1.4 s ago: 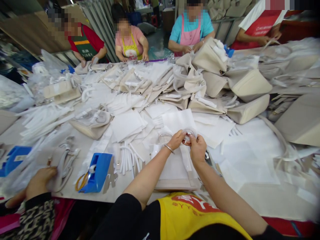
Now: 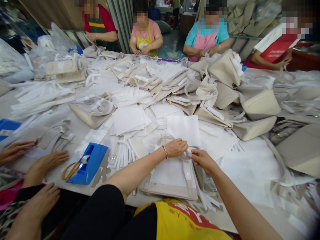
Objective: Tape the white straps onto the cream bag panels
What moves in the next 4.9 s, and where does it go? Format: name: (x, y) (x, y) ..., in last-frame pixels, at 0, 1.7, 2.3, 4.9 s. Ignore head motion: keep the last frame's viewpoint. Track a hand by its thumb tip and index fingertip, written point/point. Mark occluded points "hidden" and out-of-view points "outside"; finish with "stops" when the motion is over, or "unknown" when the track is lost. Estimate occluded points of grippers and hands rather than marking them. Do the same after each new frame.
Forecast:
left hand: (185, 149)/(187, 148) (177, 158)/(176, 158) (180, 162)/(180, 160) unknown

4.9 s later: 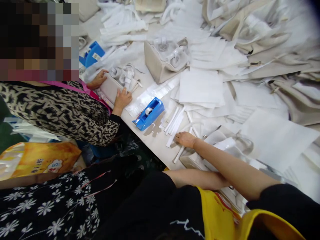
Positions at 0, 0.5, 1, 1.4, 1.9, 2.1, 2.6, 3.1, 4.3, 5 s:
cream handbag with wrapped handle: hidden hidden (225, 166) (225, 166) (225, 166) (225, 166) (225, 166) (225, 166) (238, 168) (241, 173)
tan adhesive strip: hidden (209, 120) (281, 184) (271, 177) (273, 177) (269, 173) (272, 172) (261, 179) (300, 160) (300, 160)
right hand: (179, 141)/(178, 141) (212, 127)/(211, 125) (280, 186)/(268, 179) (268, 180)/(264, 172) (263, 178)/(258, 174) (267, 178)/(259, 176) (270, 175)/(292, 167) (271, 177)/(273, 168) outside (280, 185)/(269, 182)

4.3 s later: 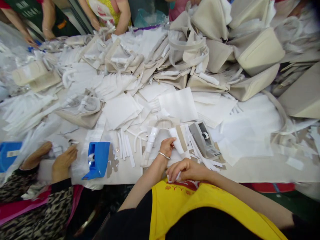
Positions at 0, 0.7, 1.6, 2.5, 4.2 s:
cream handbag with wrapped handle: (165, 145) (170, 146) (171, 145) (171, 145) (167, 147)
right hand: (182, 179)/(178, 179) (186, 135)/(184, 137) (185, 140)/(180, 140) (182, 137)/(182, 137) (177, 137)/(180, 138)

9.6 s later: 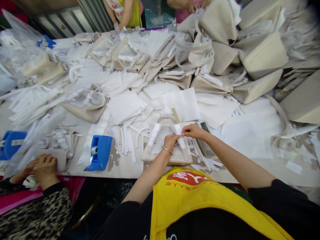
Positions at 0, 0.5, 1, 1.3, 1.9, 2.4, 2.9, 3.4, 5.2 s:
left hand: (181, 136)/(177, 139) (181, 135)/(178, 139) (180, 135)/(177, 139) (180, 136)/(177, 139) (179, 136)/(180, 137) (177, 137)/(177, 141) (171, 136)/(171, 133) (150, 142)/(151, 143) unknown
right hand: (183, 135)/(184, 136) (183, 135)/(186, 135) (185, 135)/(182, 134) (184, 136)/(181, 133) (189, 133)/(186, 133) (178, 135)/(178, 140) (182, 126)/(183, 128) (178, 111)/(179, 112) unknown

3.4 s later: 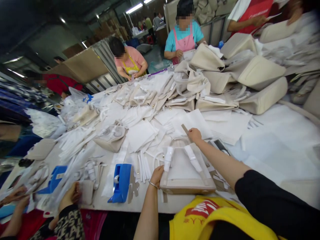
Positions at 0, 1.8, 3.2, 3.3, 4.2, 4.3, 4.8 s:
thin white wrapping sheet: hidden hidden (274, 138) (274, 138) (274, 147) (280, 148) (238, 130)

